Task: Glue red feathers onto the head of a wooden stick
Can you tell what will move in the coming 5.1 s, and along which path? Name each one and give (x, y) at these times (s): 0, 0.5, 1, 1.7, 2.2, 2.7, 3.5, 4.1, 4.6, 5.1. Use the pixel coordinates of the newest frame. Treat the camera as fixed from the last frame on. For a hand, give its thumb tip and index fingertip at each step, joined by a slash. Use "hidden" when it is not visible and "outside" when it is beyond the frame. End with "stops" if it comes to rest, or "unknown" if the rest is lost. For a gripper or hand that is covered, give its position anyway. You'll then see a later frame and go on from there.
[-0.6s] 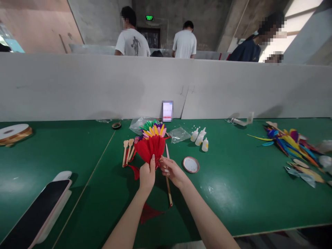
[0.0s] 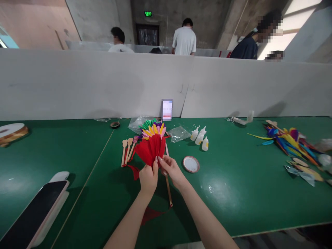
bunch of red feathers: (151, 150) (152, 151) (151, 151) (151, 149) (153, 149) (136, 149) (159, 154) (157, 154) (161, 155) (163, 156)
left hand: (155, 162)/(156, 165) (154, 162)/(157, 166) (153, 160)/(157, 163) (152, 156)/(155, 158) (150, 156)/(156, 160) (137, 153)/(144, 161) (166, 162)/(167, 163) (163, 161)/(167, 165) (166, 164)/(167, 170) (168, 165)/(167, 170)
right hand: (160, 158)/(159, 163) (158, 158)/(158, 162) (156, 160)/(155, 160) (161, 159)/(161, 165) (158, 161)/(155, 161) (171, 154)/(165, 153) (166, 156)/(165, 162) (167, 156)/(170, 166) (168, 154)/(168, 161) (168, 154)/(166, 160)

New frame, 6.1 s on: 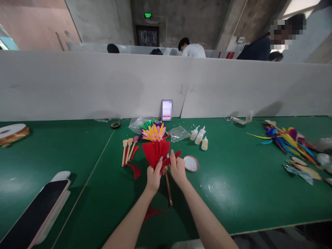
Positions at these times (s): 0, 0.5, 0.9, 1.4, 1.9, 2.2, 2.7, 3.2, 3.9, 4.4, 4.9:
bunch of red feathers: (157, 153) (156, 152) (157, 152) (159, 152) (157, 152) (157, 152) (161, 150) (169, 149) (167, 150) (167, 150) (169, 151)
left hand: (162, 159)/(164, 159) (162, 158)/(163, 156) (162, 158)/(165, 159) (163, 159)/(164, 155) (160, 159)/(161, 155) (160, 158)/(161, 154) (160, 157)/(162, 153) (158, 155)/(166, 164) (163, 159)/(158, 168) (159, 156)/(158, 164) (152, 154)/(155, 163)
right hand: (171, 153)/(171, 168) (170, 156)/(166, 169) (171, 151)/(171, 166) (165, 153)/(161, 161) (165, 156)/(161, 163) (164, 157)/(159, 163) (164, 155)/(161, 164) (173, 148)/(171, 158) (164, 153)/(162, 154) (165, 152)/(162, 153) (166, 155)/(161, 154)

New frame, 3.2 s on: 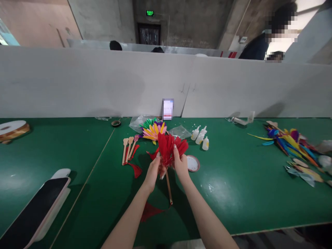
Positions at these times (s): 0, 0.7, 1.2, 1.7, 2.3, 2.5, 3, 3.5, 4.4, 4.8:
bunch of red feathers: (170, 149) (168, 149) (168, 150) (170, 151) (180, 146) (182, 145) (169, 149) (167, 152) (179, 149) (177, 149)
single red feather: hidden hidden hidden hidden hidden hidden hidden hidden (136, 142) (142, 150)
left hand: (159, 155)/(167, 163) (164, 158)/(158, 168) (160, 155)/(158, 163) (153, 154)/(155, 162) (156, 151)/(151, 160) (157, 154)/(152, 164) (158, 155)/(156, 162) (163, 159)/(155, 167) (142, 150)/(138, 158) (148, 153)/(146, 164)
right hand: (174, 147)/(172, 158) (165, 152)/(162, 153) (166, 151)/(163, 152) (167, 154)/(162, 153) unknown

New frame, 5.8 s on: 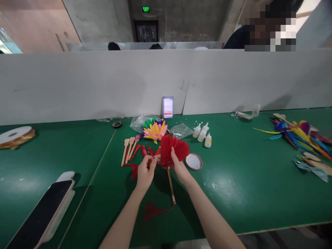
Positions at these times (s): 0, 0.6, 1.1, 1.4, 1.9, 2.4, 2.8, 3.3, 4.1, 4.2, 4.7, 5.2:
bunch of red feathers: (173, 150) (174, 151) (175, 150) (173, 149) (175, 148) (175, 149) (172, 151) (171, 152) (169, 154) (170, 152) (177, 148) (183, 149)
left hand: (156, 159)/(155, 164) (171, 153)/(166, 145) (172, 147)/(166, 153) (171, 151)/(164, 158) (174, 154)/(167, 163) (169, 150)/(166, 144) (173, 156)/(172, 153) (174, 158)/(173, 155) (171, 156)/(168, 163) (172, 156)/(169, 163) (177, 162)/(181, 162) (169, 152)/(170, 162)
right hand: (171, 149)/(165, 147) (178, 149)/(168, 164) (178, 146)/(167, 161) (181, 143)/(165, 154) (184, 142)/(167, 150) (183, 142)/(164, 150) (177, 146)/(162, 157) (176, 145)/(161, 155) (172, 148)/(161, 160) (173, 146)/(161, 156) (183, 141)/(169, 148) (192, 139)/(180, 143)

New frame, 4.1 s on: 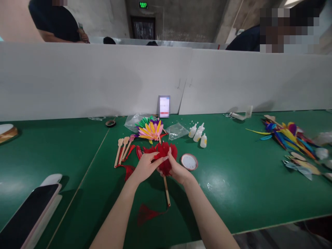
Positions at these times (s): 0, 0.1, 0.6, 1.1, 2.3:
bunch of red feathers: (164, 155) (166, 153) (173, 150) (180, 150) (181, 149)
left hand: (166, 158)/(163, 165) (167, 158)/(165, 165) (173, 164)/(177, 163) (165, 153)/(166, 164) (164, 150)/(165, 156)
right hand: (167, 149)/(156, 162) (169, 147)/(157, 158) (180, 142)/(164, 149) (188, 140)/(176, 144) (178, 146)/(175, 147)

